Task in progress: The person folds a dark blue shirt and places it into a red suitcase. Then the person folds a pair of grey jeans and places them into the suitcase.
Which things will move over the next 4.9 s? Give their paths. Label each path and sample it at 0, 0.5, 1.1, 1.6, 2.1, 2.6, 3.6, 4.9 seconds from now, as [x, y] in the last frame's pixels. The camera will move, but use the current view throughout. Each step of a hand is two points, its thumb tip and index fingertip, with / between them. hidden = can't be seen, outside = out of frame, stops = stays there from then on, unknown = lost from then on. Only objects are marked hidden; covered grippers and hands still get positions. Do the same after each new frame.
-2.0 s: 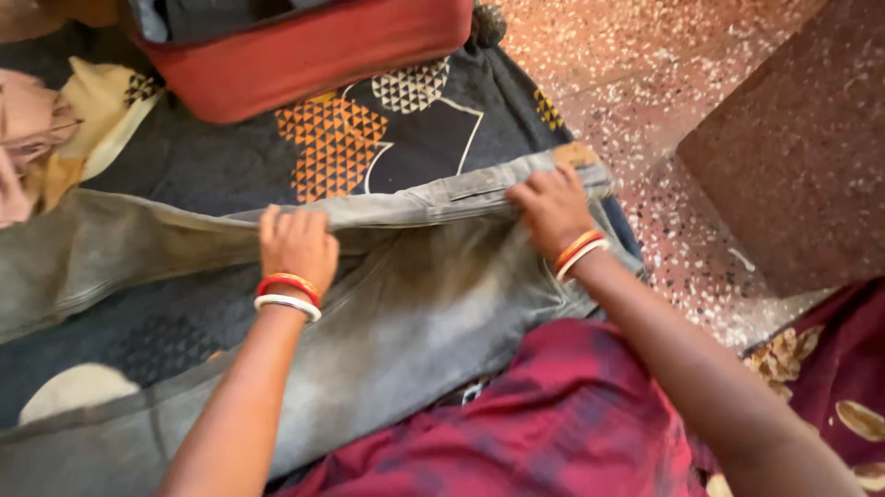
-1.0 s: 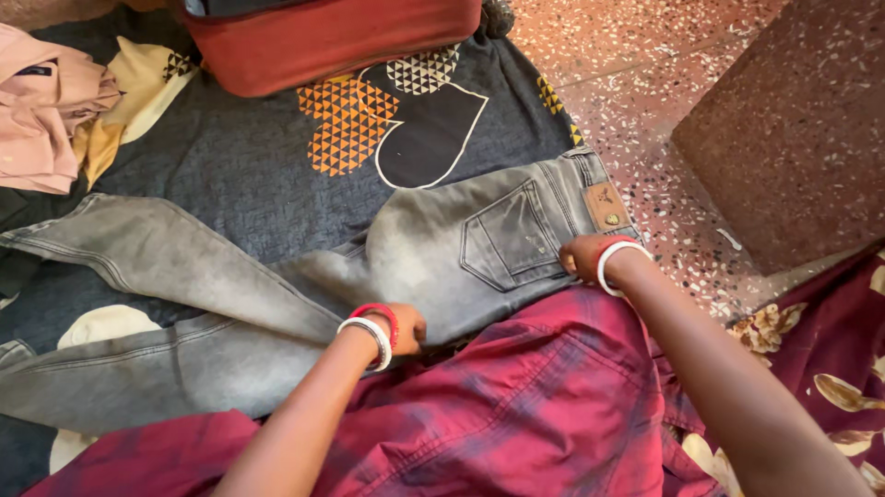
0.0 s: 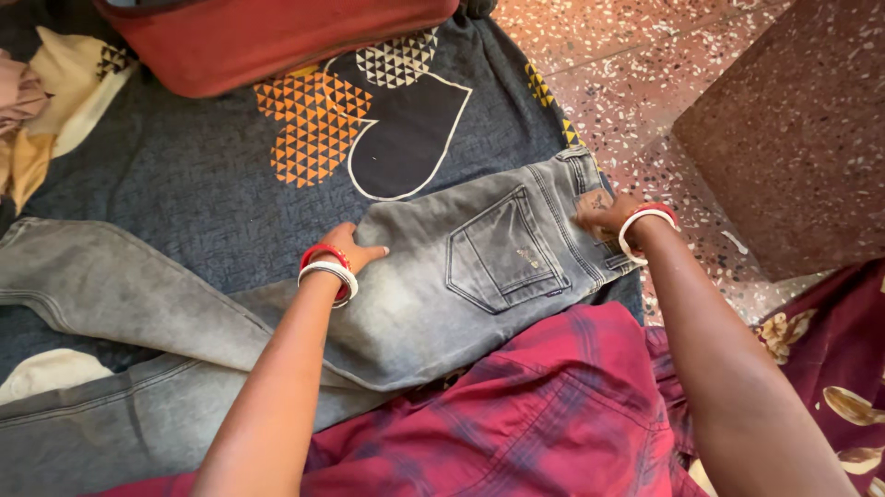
grey jeans: [362, 306] [358, 300] [348, 279] [337, 276] [337, 276] [337, 276] [347, 280] [325, 291]
left hand: [381, 251]/[348, 226] [372, 250]/[346, 222] [357, 212]/[337, 185] [446, 193]/[422, 149] [426, 210]/[401, 176] [414, 237]/[392, 202] [334, 235]/[318, 227] [284, 284]/[293, 273]
right hand: [579, 225]/[618, 214] [576, 228]/[600, 195] [600, 186]/[615, 151] [483, 166]/[494, 128] [454, 195]/[451, 158] [448, 191]/[457, 158] [422, 233]/[416, 200] [417, 238]/[420, 200]

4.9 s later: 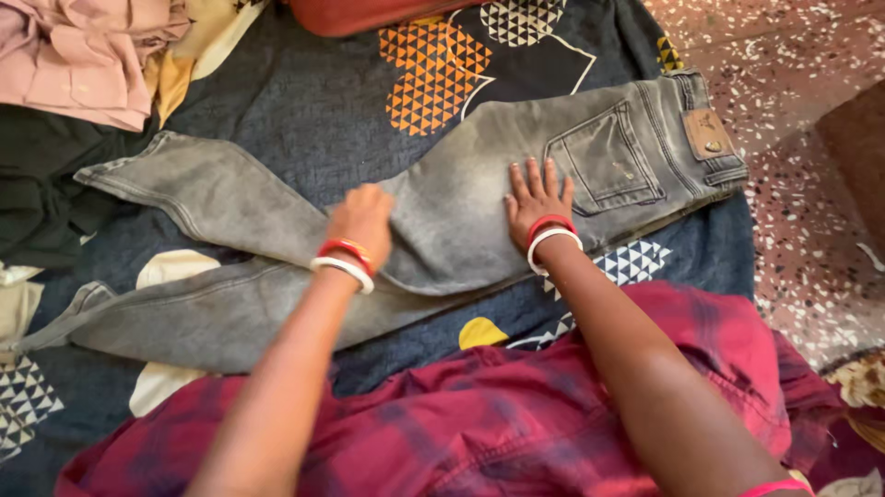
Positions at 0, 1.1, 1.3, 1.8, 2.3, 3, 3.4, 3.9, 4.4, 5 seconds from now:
grey jeans: [415, 235] [402, 245] [402, 245] [402, 245] [402, 245] [463, 232] [473, 233] [415, 237] stops
left hand: [376, 223]/[383, 214] [459, 217]/[442, 189] [452, 228]/[426, 193] [438, 215]/[402, 185] [440, 207]/[399, 180] [503, 119]/[475, 115] [494, 114]/[486, 92] [443, 203]/[417, 169] [398, 237]/[369, 206] [373, 286]/[350, 251]
right hand: [506, 198]/[515, 162] [454, 256]/[455, 214] [485, 229]/[492, 191] [483, 207]/[481, 171] [526, 168]/[525, 137] [538, 167]/[539, 133] [540, 164]/[541, 131] [541, 164]/[541, 130] [441, 234]/[444, 195] [474, 242]/[484, 201]

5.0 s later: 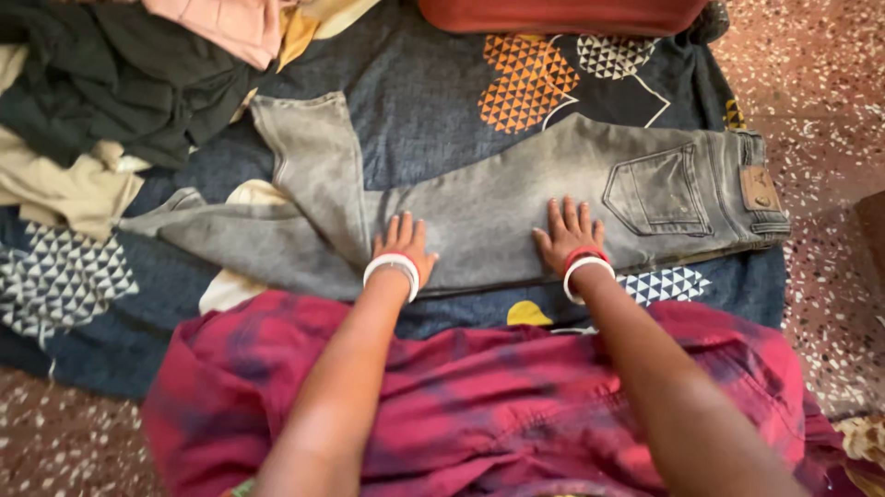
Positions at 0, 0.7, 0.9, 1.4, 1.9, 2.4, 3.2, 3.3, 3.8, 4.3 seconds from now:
grey jeans: [463, 221] [460, 221] [461, 211] [536, 114] [544, 203] [559, 194] [539, 212] stops
left hand: [435, 256]/[419, 221] [436, 297]/[424, 264] [414, 261]/[418, 247] [338, 155]/[343, 155] [395, 248]/[387, 228] [339, 172]/[347, 172] [413, 215]/[409, 187] [438, 211]/[432, 180] [458, 217]/[444, 182] [351, 204]/[325, 176]
right hand: [531, 237]/[547, 203] [508, 267]/[493, 247] [522, 233]/[510, 217] [670, 93]/[649, 82] [605, 222]/[596, 202] [552, 237]/[542, 207] [486, 232]/[486, 204] [483, 223]/[484, 193] [474, 217]/[477, 182] [475, 221]/[479, 186]

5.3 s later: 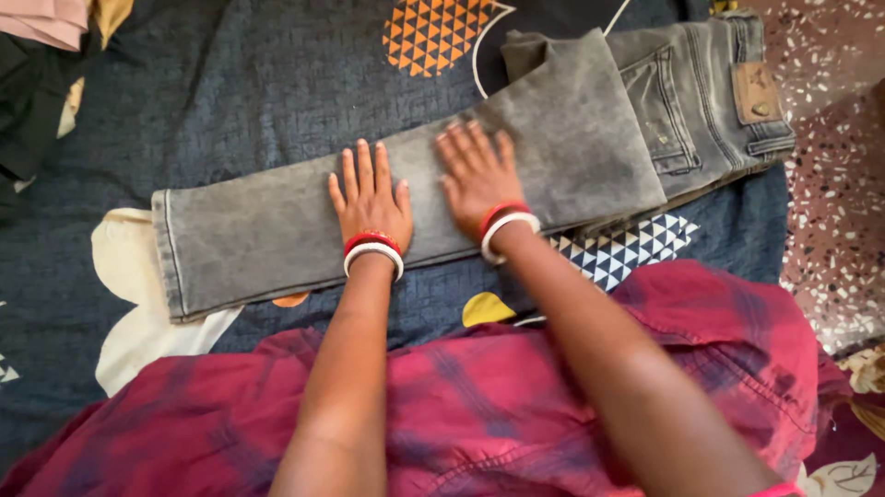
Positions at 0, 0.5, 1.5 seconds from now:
left hand: [404, 184]/[378, 144] [407, 183]/[381, 142] [292, 205]/[253, 168]
right hand: [444, 180]/[444, 135] [530, 132]/[559, 93] [428, 191]/[429, 146]

